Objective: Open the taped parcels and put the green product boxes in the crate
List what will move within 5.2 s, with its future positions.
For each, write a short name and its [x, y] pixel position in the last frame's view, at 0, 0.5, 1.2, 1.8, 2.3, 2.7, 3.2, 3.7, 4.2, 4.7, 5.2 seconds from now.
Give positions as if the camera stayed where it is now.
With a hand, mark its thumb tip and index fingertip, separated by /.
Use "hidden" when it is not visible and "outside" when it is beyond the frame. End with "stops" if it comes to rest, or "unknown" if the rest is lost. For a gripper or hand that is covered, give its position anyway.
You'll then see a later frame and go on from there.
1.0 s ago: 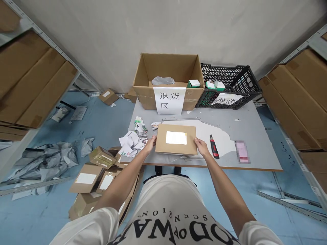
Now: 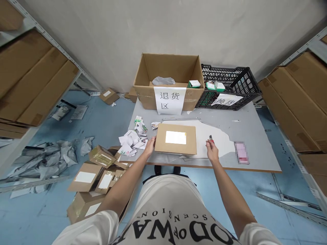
left hand: [154, 137]/[159, 136] [155, 136]/[160, 138] [151, 138]/[157, 139] [151, 137]/[157, 139] [152, 137]/[157, 136] [154, 139]/[160, 138] [153, 143]/[160, 143] [150, 137]/[157, 134] [159, 134]/[159, 137] [160, 132]/[161, 136] [160, 132]/[159, 131]
right hand: [208, 143]/[208, 140] [234, 154]/[243, 154] [236, 155]/[244, 155] [235, 154]/[243, 154] [225, 143]/[231, 137] [199, 145]/[194, 140] [198, 150]/[191, 146] [202, 139]/[195, 136] [196, 135]/[193, 139] [194, 134]/[191, 138] [207, 143]/[209, 141]

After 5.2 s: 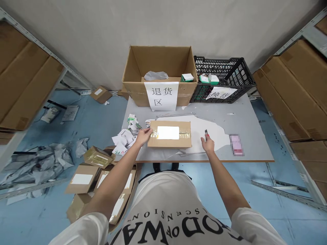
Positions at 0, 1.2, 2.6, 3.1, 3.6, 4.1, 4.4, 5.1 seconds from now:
red and black utility knife: [207, 137] [199, 122] [165, 130] [175, 130] [196, 132] [211, 138] [211, 142] [203, 143]
left hand: [153, 130]/[153, 130] [161, 150]/[154, 137] [160, 148]/[161, 140] [160, 148]/[161, 139] [160, 148]/[162, 139] [160, 148]/[162, 139] [161, 148]/[162, 140] [178, 143]/[174, 124]
right hand: [202, 138]/[204, 135] [202, 133]/[202, 121] [172, 131]/[165, 130] [180, 131]/[174, 130] [205, 132]/[196, 132] [221, 139]/[210, 137] [220, 146]/[213, 140] [207, 145]/[204, 138]

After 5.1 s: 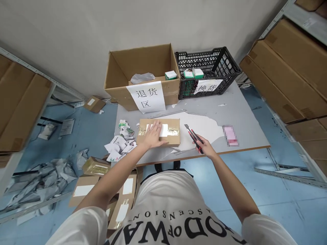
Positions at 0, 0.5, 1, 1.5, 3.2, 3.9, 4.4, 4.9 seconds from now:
red and black utility knife: [195, 138] [190, 138] [191, 141] [193, 148] [184, 131] [171, 112] [174, 153] [173, 149]
left hand: [168, 142]/[162, 124] [172, 144]/[170, 121] [172, 144]/[170, 121] unknown
right hand: [197, 140]/[194, 134] [191, 139]/[188, 133] [192, 142]/[189, 136] [195, 149]/[191, 143] [184, 131]/[184, 129] [171, 112]/[172, 111] [176, 154]/[176, 150] [174, 150]/[174, 147]

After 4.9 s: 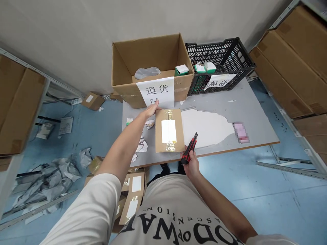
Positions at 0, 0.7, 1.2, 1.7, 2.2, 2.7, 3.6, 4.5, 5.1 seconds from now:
red and black utility knife: [190, 149] [186, 111] [188, 113] [204, 129] [208, 131] [206, 131] [207, 134] [209, 144] [215, 131]
left hand: [157, 100]/[162, 110] [133, 131]/[150, 130] [148, 132]/[149, 133] [173, 136]/[165, 116] unknown
right hand: [191, 150]/[190, 147] [189, 107]/[188, 108] [187, 110]/[187, 110] [198, 127]/[198, 125] [201, 131]/[198, 128] [201, 130]/[197, 128] [203, 133]/[199, 131] [207, 142]/[202, 140] [215, 129]/[213, 126]

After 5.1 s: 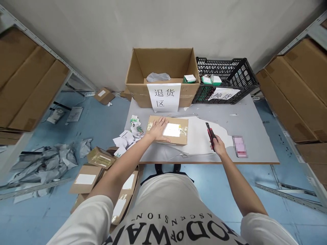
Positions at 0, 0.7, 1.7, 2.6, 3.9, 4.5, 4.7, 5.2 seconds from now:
red and black utility knife: [211, 136] [201, 135] [194, 143] stops
left hand: [170, 142]/[168, 121] [168, 140]/[165, 125] [163, 147]/[161, 133] [163, 150]/[158, 134] [164, 148]/[159, 132] [185, 150]/[182, 135] [185, 151]/[182, 135] [185, 154]/[182, 136]
right hand: [212, 138]/[211, 135] [203, 144]/[203, 136] [164, 129]/[164, 115] [152, 126]/[148, 121] [175, 135]/[175, 120] [181, 133]/[181, 121] [181, 132]/[181, 120] [181, 130]/[180, 120]

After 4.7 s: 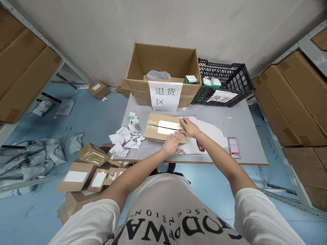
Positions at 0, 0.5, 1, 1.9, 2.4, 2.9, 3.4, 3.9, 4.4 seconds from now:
left hand: [184, 151]/[181, 135] [183, 153]/[181, 135] [182, 156]/[181, 137] [181, 154]/[181, 136] [155, 139]/[158, 125] [153, 144]/[156, 132] [154, 143]/[157, 129] [145, 143]/[151, 122] [145, 140]/[151, 121]
right hand: [180, 132]/[180, 120] [180, 130]/[180, 119] [184, 125]/[181, 121] [182, 111]/[187, 109] [178, 141]/[176, 132] [176, 150]/[175, 135] [177, 146]/[177, 137] [152, 142]/[154, 128] [144, 130]/[145, 127]

